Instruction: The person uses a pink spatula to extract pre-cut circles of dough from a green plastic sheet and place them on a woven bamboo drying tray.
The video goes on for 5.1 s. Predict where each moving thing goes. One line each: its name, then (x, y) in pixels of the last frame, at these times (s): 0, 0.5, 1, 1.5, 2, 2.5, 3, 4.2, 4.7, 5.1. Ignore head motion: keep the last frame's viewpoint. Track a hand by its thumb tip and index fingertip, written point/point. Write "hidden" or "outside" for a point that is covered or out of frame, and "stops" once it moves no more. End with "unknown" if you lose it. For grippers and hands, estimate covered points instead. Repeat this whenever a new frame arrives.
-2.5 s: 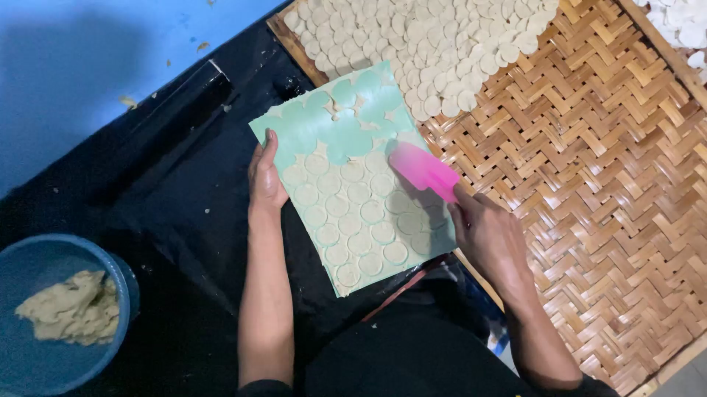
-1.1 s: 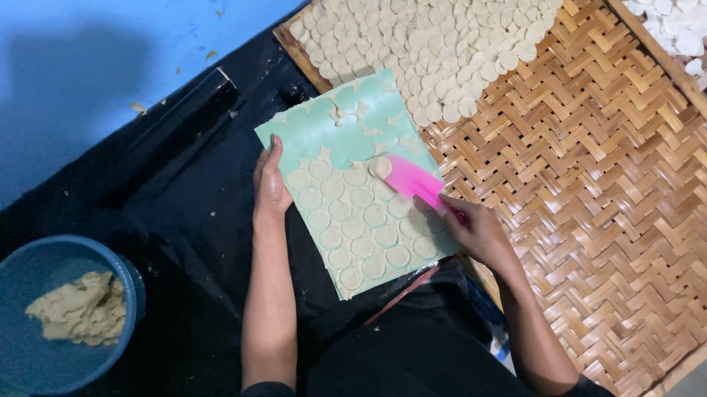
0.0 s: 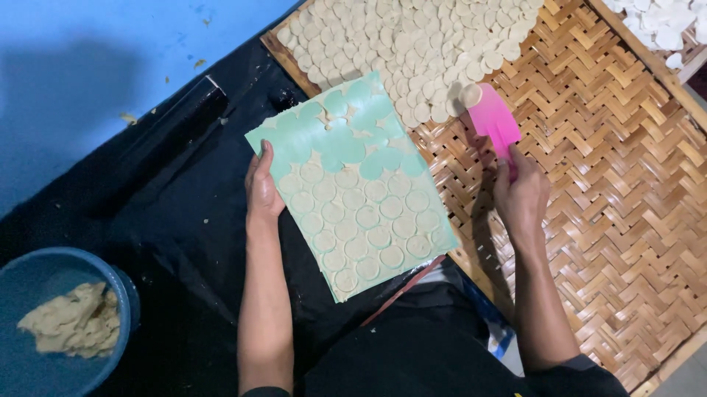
pink spatula: (499, 129) (505, 116) (406, 176) (395, 187) (401, 168) (386, 169) (401, 188) (432, 150) (512, 117) (511, 109)
beige dough circle: (471, 96) (476, 72) hidden hidden hidden hidden hidden hidden hidden hidden
beige dough circle: (347, 179) (347, 179) (347, 179) (347, 179) (347, 179) (347, 179) (347, 179) (395, 128) (484, 88) (479, 89)
right hand: (503, 161)/(511, 146) (512, 163)/(520, 134) (431, 207)/(427, 186) (428, 216)/(418, 196) (429, 204)/(421, 180) (423, 205)/(407, 173) (422, 216)/(422, 199) (447, 185)/(452, 171) (518, 149)/(525, 137) (514, 157)/(523, 126)

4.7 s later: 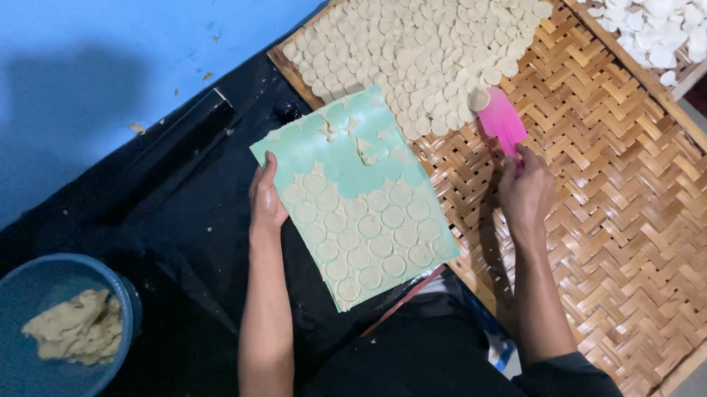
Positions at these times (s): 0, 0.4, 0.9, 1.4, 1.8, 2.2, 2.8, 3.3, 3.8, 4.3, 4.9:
green plastic sheet: (356, 198) (358, 200) (357, 202) (356, 191) (353, 190) (351, 191) (352, 187) stops
pink spatula: (507, 128) (505, 120) (486, 148) (453, 174) (450, 206) (441, 195) (444, 182) (450, 187) (452, 200) (454, 198) (438, 198)
left hand: (269, 154)/(282, 142) (273, 155)/(286, 142) (273, 152)/(289, 140) (272, 138)/(289, 128) stops
right hand: (513, 159)/(520, 148) (510, 167)/(518, 137) (491, 192)/(502, 168) (463, 210)/(471, 190) (466, 236)/(472, 220) (464, 226)/(465, 209) (468, 214)/(469, 197) (471, 220)/(472, 204) (477, 229)/(476, 212) (473, 230)/(477, 215) (457, 224)/(458, 211)

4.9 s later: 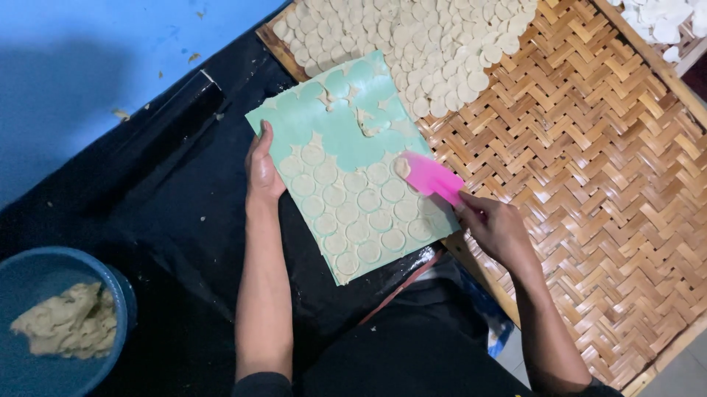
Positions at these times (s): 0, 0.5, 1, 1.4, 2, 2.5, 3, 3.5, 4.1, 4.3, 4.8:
pink spatula: (440, 182) (477, 153) (522, 96) (518, 88) (428, 178) (427, 182) (427, 158) (418, 158) (421, 178) (417, 178) (464, 143)
beige dough circle: (402, 168) (451, 124) (496, 68) (486, 69) stops
beige dough circle: (378, 173) (378, 173) (378, 173) (378, 173) (378, 173) (378, 173) (378, 173) (378, 173) (375, 171) (376, 169) (428, 118)
right hand: (460, 208)/(461, 194) (490, 187)/(496, 177) (526, 124)/(533, 115) (526, 127)/(533, 108) (452, 206)/(455, 189) (455, 209)/(456, 195) (448, 187)/(451, 173) (443, 185)/(442, 167) (446, 205)/(446, 187) (442, 200)/(444, 188) (480, 177)/(484, 165)

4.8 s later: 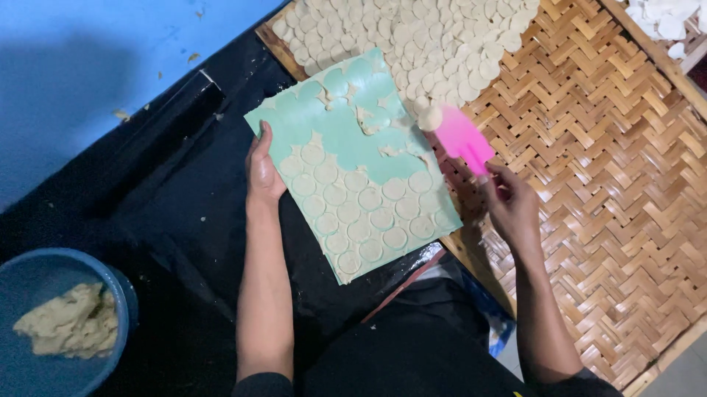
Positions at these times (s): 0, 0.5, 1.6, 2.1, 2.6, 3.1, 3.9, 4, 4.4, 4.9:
green plastic sheet: (353, 167) (357, 166) (362, 144) (348, 94) (401, 108) (378, 135) (352, 146) stops
pink spatula: (467, 144) (536, 87) (505, 141) (419, 154) (510, 146) (450, 143) (349, 141) (344, 137) (342, 133) (340, 132)
beige dough circle: (430, 119) (505, 59) (520, 41) hidden hidden hidden hidden hidden hidden hidden
left hand: (265, 122)/(282, 111) (267, 120)/(284, 109) (271, 117)/(283, 105) (328, 178)/(337, 160) (310, 215)/(315, 184) (293, 144)/(303, 115) (285, 159)/(288, 132) (286, 159)/(288, 131) (288, 158)/(291, 130) (291, 160)/(295, 133)
right hand: (483, 178)/(487, 167) (542, 119)/(552, 113) (474, 192)/(475, 187) (366, 205)/(373, 181) (433, 209)/(442, 222) (448, 196)/(449, 184) (374, 178)/(373, 155) (370, 175)/(369, 152) (369, 175)/(364, 148) (361, 167)/(359, 146)

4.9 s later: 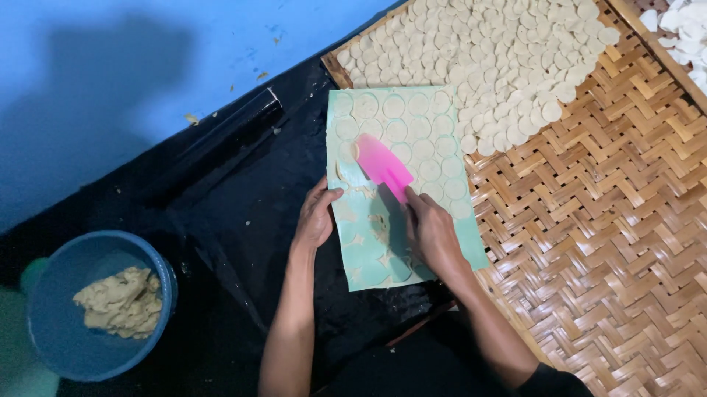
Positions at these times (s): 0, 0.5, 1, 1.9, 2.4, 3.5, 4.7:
pink spatula: (389, 172) (386, 177) (557, 157) (590, 139) (421, 175) (408, 181) (444, 199)
beige dough circle: (349, 152) (351, 151) (552, 122) hidden hidden hidden hidden
beige dough circle: (394, 154) (394, 154) (394, 154) (394, 154) (394, 154) (376, 157) (409, 175)
right hand: (405, 207)/(405, 187) (405, 209)/(401, 200) (554, 192)/(560, 183) (581, 182)/(592, 164) (437, 213)/(440, 193) (424, 213)/(427, 199) (468, 238)/(465, 222)

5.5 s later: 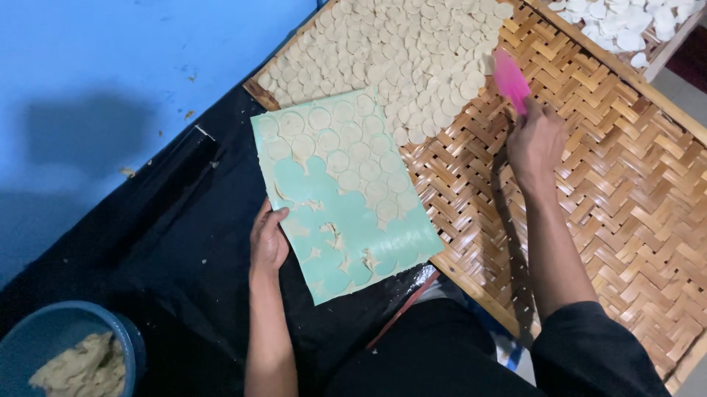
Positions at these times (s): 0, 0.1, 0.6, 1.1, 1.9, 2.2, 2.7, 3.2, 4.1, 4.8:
pink spatula: (514, 85) (515, 81) (519, 89) (519, 77) (332, 163) (329, 171) (349, 175) (342, 158) (334, 159) (494, 102)
beige dough circle: (303, 147) (303, 147) (303, 147) (303, 147) (303, 147) (303, 147) (303, 147) (303, 147) (303, 144) (476, 74)
right hand: (524, 114)/(528, 101) (527, 115)/(528, 94) (526, 121)/(533, 108) (518, 126)/(532, 92) (366, 196)/(359, 172) (366, 204)/(353, 178) (376, 208)/(371, 189) (370, 189)/(367, 170) (364, 186)/(360, 168) (499, 136)/(506, 124)

